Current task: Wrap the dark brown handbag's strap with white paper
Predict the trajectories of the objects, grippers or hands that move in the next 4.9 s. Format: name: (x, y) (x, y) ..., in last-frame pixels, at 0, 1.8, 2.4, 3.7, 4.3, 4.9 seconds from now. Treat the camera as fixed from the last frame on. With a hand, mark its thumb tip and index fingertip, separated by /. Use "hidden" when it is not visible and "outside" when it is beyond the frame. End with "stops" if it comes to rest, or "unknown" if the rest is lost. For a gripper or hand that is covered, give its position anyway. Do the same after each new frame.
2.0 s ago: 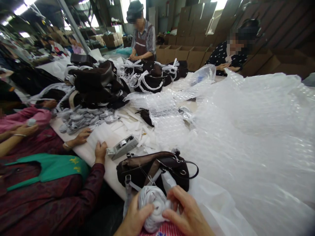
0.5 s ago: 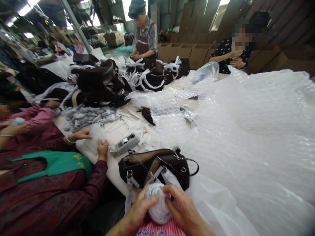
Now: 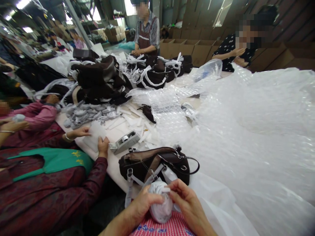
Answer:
coiled strap wrapped in white paper: (160, 201) (162, 200) (164, 200) (162, 203) (162, 208) (161, 203)
left hand: (163, 202)/(166, 191) (162, 197)/(164, 190) (164, 199)/(165, 195) (160, 214)/(163, 195) (155, 208)/(159, 202) (161, 205)/(161, 196)
right hand: (167, 191)/(168, 195) (164, 190)/(162, 186) (169, 202)/(168, 191) (167, 207)/(162, 201) (167, 213)/(158, 208) (165, 200)/(166, 196)

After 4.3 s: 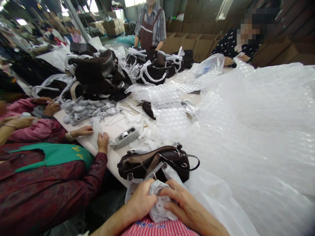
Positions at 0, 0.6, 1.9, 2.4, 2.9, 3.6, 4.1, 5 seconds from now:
coiled strap wrapped in white paper: (161, 201) (160, 195) (152, 189) (149, 182) (150, 189) (153, 185) (153, 187) (150, 186)
dark brown handbag: (154, 165) (154, 165) (154, 165) (153, 157) stops
left hand: (154, 200)/(159, 195) (160, 197)/(160, 189) (149, 184)/(151, 180) (147, 180)/(151, 176) (149, 197)/(152, 186) (149, 203)/(155, 187) (148, 201)/(150, 189) (149, 199)/(152, 190)
right hand: (166, 205)/(157, 201) (164, 193)/(165, 189) (157, 187)/(154, 184) (157, 178)/(150, 181) (155, 190)/(155, 195) (157, 182)/(155, 179) (157, 182)/(154, 177) (157, 181)/(153, 175)

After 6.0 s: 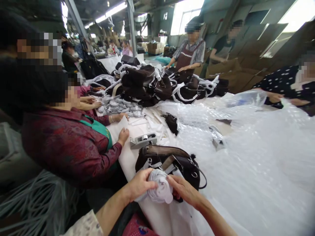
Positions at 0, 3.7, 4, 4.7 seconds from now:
coiled strap wrapped in white paper: (159, 186) (153, 197) (153, 196) (151, 203)
dark brown handbag: (168, 166) (171, 177) (170, 178) (168, 172)
left hand: (158, 189)/(161, 176) (158, 211)/(157, 213) (157, 212)/(159, 213) (150, 201)/(149, 194)
right hand: (166, 175)/(167, 188) (156, 199)/(156, 196) (157, 197)/(155, 194) (158, 201)/(159, 188)

